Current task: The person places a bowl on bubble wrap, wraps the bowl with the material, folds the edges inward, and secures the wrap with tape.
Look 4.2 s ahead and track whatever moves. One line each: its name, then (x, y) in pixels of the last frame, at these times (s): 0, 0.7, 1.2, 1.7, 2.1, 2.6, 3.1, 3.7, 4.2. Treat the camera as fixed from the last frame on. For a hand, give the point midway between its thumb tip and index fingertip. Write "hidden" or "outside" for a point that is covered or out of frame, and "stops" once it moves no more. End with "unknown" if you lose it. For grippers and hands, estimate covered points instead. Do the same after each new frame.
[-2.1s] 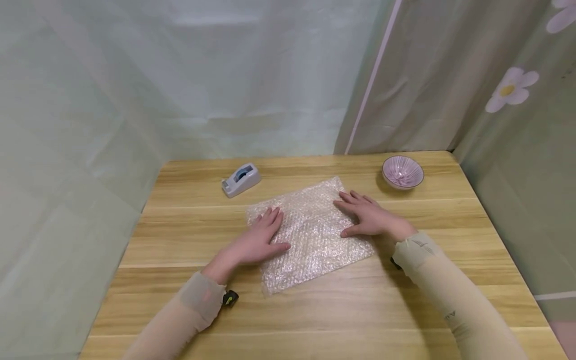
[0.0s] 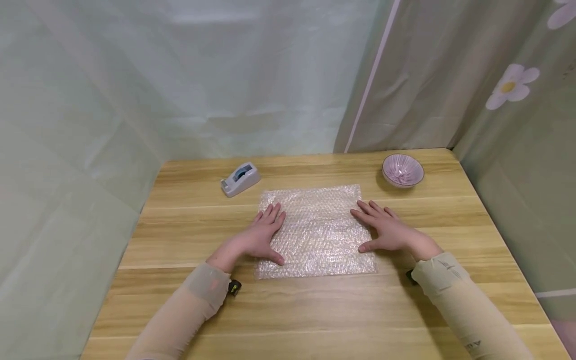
right hand: (346, 229) (352, 224) (386, 197) (408, 177) (399, 180) (400, 182) (401, 183) stops

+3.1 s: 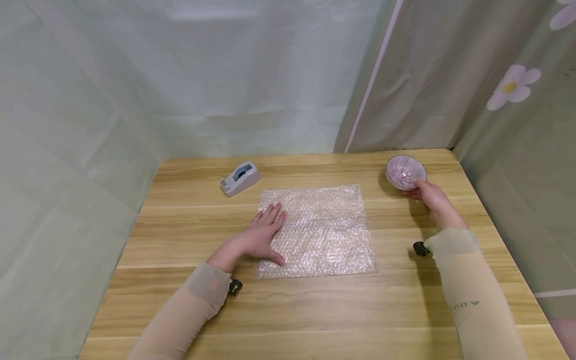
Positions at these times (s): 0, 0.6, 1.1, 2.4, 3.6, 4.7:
purple striped bowl: (406, 173) (406, 173) (406, 176) (369, 195) (321, 215) (317, 218)
right hand: (401, 183) (402, 184) (402, 186) (369, 206) (324, 220) (322, 225)

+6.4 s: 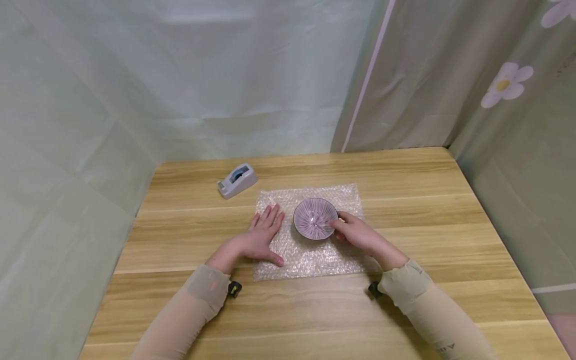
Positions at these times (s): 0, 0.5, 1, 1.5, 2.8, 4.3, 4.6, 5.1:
right hand: (320, 223) (324, 216) (337, 220) (352, 265) (360, 261) (356, 261) stops

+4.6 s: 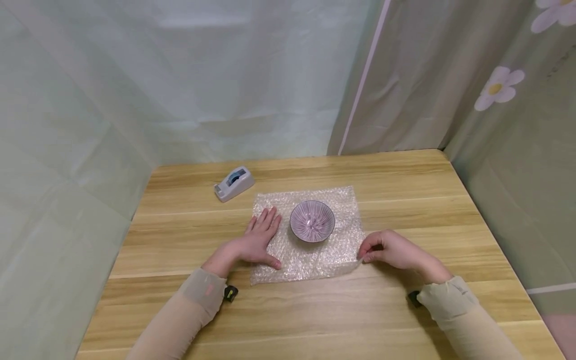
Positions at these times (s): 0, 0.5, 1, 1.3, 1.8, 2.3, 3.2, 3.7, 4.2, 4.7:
right hand: (353, 261) (354, 259) (351, 253) (350, 249) (345, 240) (339, 234) (329, 224) (321, 216) (317, 212) (316, 212)

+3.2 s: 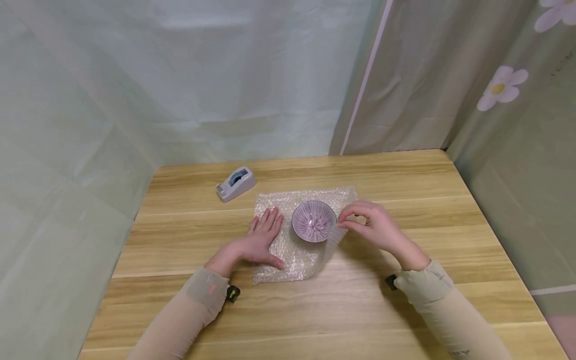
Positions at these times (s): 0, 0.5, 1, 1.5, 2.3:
right hand: (330, 224) (322, 216) (319, 213) (317, 212) (312, 210)

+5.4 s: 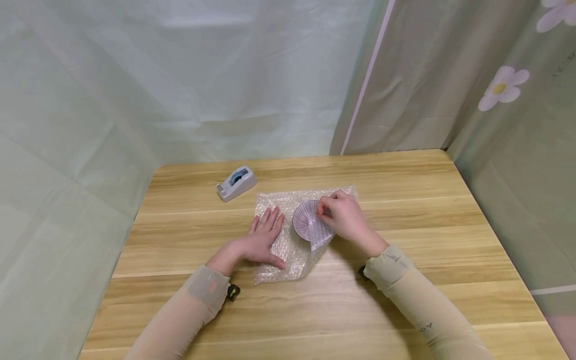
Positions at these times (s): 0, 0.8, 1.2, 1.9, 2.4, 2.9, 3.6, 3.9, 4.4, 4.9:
left hand: (275, 240) (275, 240) (275, 240) (274, 241) (281, 233) (300, 232) (310, 230) stops
right hand: (311, 217) (310, 219) (312, 218) (309, 207) stops

